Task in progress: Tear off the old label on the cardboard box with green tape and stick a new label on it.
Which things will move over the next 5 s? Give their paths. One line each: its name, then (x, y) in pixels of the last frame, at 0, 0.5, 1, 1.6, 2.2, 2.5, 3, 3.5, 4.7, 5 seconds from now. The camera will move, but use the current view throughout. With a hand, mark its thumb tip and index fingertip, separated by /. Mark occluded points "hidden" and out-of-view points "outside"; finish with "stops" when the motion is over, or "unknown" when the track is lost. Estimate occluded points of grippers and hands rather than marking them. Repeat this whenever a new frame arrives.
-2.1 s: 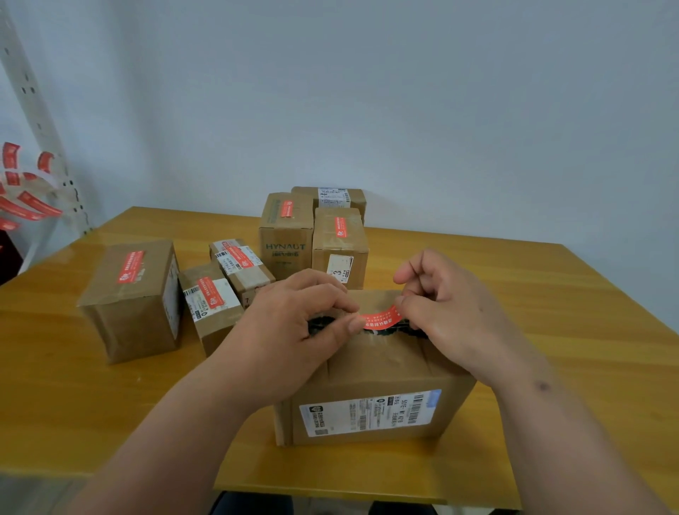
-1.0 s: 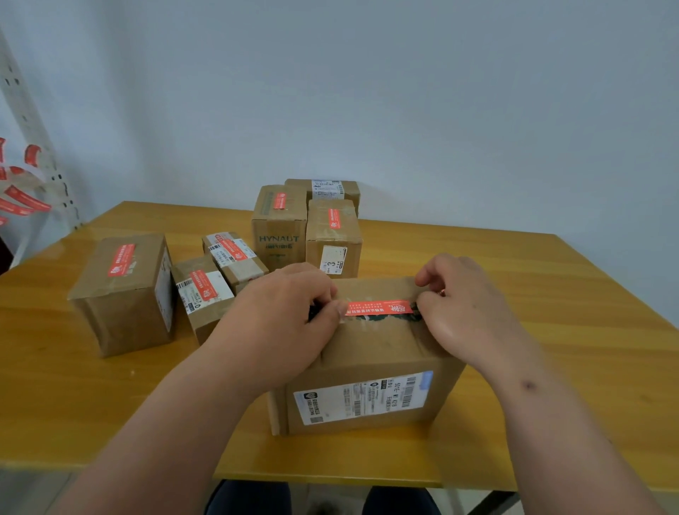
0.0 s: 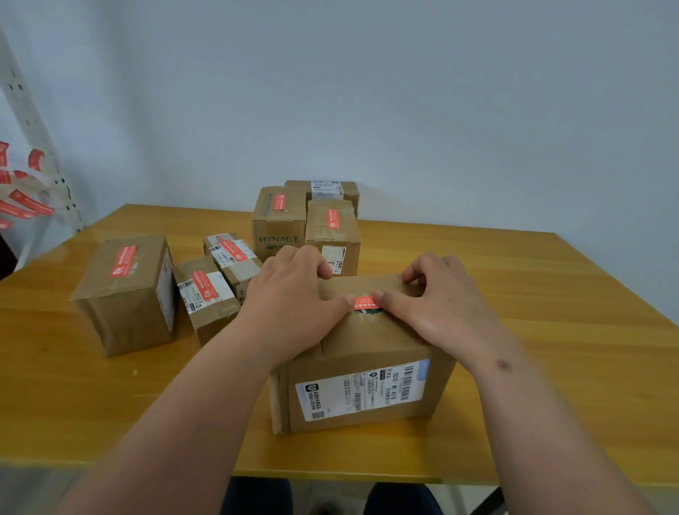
large cardboard box with green tape: (359, 353) (362, 353) (359, 318) (358, 280) (358, 319) (372, 300) (376, 296) stops
red sticker label: hidden hidden hidden (407, 218) (364, 243) (374, 243) (379, 240) stops
left hand: (349, 290)/(335, 271) (292, 259)/(282, 283) (252, 267)/(259, 264) (297, 342)/(286, 313) (381, 281)/(332, 205) (351, 258)/(335, 208) (353, 245)/(348, 203) stops
right hand: (375, 289)/(397, 279) (407, 267)/(418, 298) (448, 247)/(432, 262) (405, 272)/(398, 237) (371, 286)/(357, 271) (425, 261)/(420, 238) (408, 260)/(403, 259) (414, 244)/(413, 258) (426, 227)/(415, 239) (408, 251)/(402, 247)

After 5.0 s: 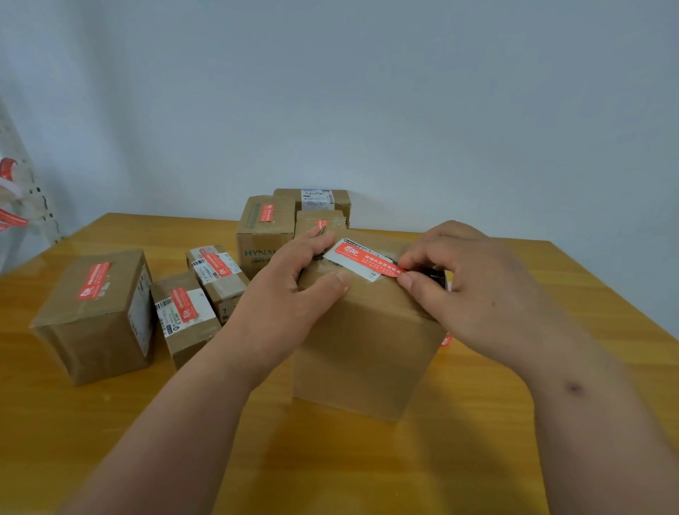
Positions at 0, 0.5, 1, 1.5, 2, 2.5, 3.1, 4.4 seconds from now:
large cardboard box with green tape: (364, 327) (363, 328) (364, 329) (363, 329) (367, 330) (376, 334) (302, 402) (289, 403)
red sticker label: (369, 260) (371, 254) (375, 250) (376, 221) (408, 206) (447, 209) (381, 244) (289, 320)
left hand: (343, 266)/(337, 221) (343, 270)/(339, 221) (345, 269)/(341, 220) (343, 271)/(339, 220) (363, 283)/(319, 207) (366, 387)/(326, 258) (354, 351)/(352, 295) (255, 292)/(251, 287)
right hand: (399, 275)/(393, 269) (413, 247)/(404, 263) (416, 247)/(406, 249) (436, 236)/(413, 231) (448, 221)/(436, 234) (468, 221)/(454, 235) (408, 250)/(401, 265) (318, 304)/(334, 291)

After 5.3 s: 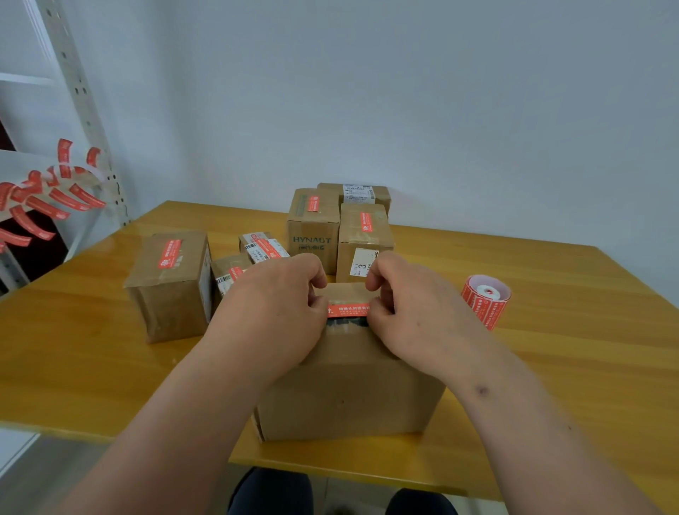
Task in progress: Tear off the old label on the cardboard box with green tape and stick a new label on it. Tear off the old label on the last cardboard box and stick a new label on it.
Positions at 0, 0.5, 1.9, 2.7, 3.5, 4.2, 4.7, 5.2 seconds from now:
large cardboard box with green tape: (347, 362) (346, 364) (345, 365) (369, 342) (448, 184) (438, 219) stops
cardboard box with white BAHA label: (356, 195) (356, 195) (356, 195) (356, 195) (356, 195) (356, 195) (348, 197) (351, 132)
red sticker label: (347, 310) (348, 311) (352, 314) (381, 275) (474, 160) (443, 200) stops
left hand: (329, 285)/(332, 273) (351, 301)/(327, 275) (326, 298)/(322, 267) (292, 198)/(289, 188) (395, 212)/(390, 180) (340, 165)/(332, 160) (323, 185)/(316, 190) (299, 106)/(298, 127)
right hand: (369, 296)/(367, 286) (351, 290)/(370, 270) (384, 295)/(369, 288) (402, 357)/(399, 263) (442, 182)/(492, 168) (377, 171)/(386, 169) (369, 193)/(371, 199) (395, 127)/(402, 135)

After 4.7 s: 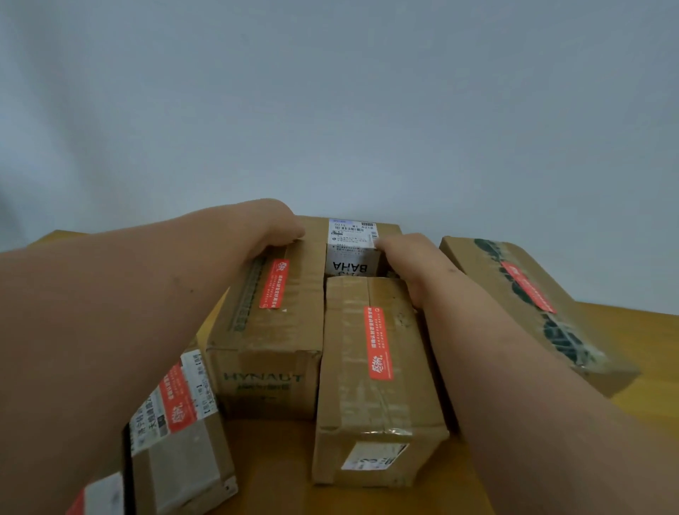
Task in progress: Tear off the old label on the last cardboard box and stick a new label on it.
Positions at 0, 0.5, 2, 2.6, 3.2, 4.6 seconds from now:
cardboard box with white BAHA label: (342, 247) (357, 156) hidden hidden hidden hidden
left hand: (300, 229)/(288, 239) (227, 88)/(231, 138) unknown
right hand: (378, 245)/(379, 250) (470, 154)/(474, 167) unknown

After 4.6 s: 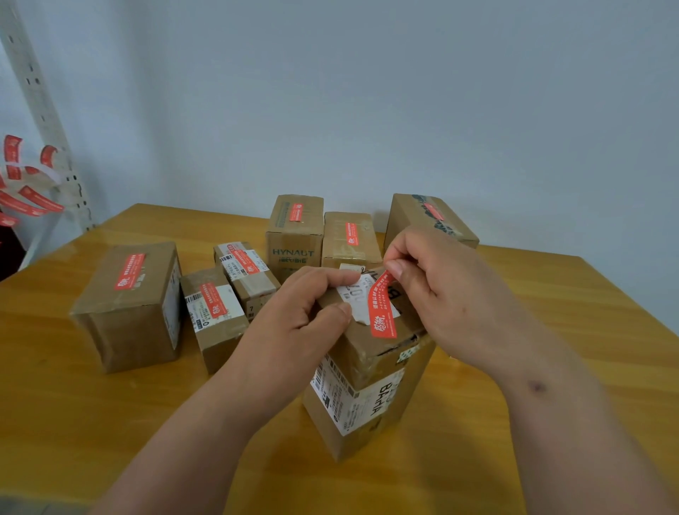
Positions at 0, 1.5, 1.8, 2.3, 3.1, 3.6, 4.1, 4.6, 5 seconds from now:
cardboard box with white BAHA label: (366, 365) (371, 368) (374, 371) (374, 354) (380, 363) stops
red sticker label: (380, 304) (424, 278) (440, 272) (406, 291) (388, 316) (381, 322) (383, 323) (383, 323) (392, 318)
left hand: (344, 293)/(367, 268) (333, 288)/(365, 269) (388, 312)/(358, 273) (316, 312)/(303, 339) (348, 331)/(345, 315) (365, 312)/(354, 335) (378, 297)/(360, 341) (374, 302)/(356, 337) (383, 304)/(355, 339)
right hand: (390, 256)/(388, 272) (458, 234)/(449, 248) (471, 224)/(460, 239) (418, 283)/(418, 286) (405, 295)/(412, 301) (390, 300)/(398, 306) (393, 301)/(401, 306) (395, 298)/(401, 306) (398, 294)/(407, 302)

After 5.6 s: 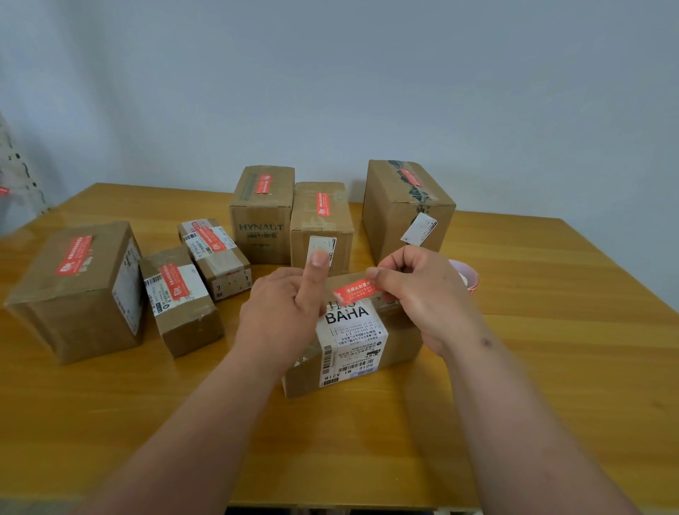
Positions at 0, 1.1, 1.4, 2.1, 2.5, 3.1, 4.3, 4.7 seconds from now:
red sticker label: (356, 290) (356, 292) (347, 298) (350, 304) stops
left hand: (323, 249)/(327, 315) (338, 293)/(330, 313) (326, 299)/(325, 317) (336, 290)/(325, 295) (335, 289)/(323, 297) (313, 291)/(308, 285) (313, 297)/(306, 279) (339, 360)/(314, 284)
right hand: (366, 266)/(374, 274) (364, 269)/(375, 277) (367, 273)/(373, 281) (365, 282)/(368, 287) (359, 286)/(370, 288) (382, 277)/(380, 263) (362, 282)/(384, 273) (376, 280)/(393, 266)

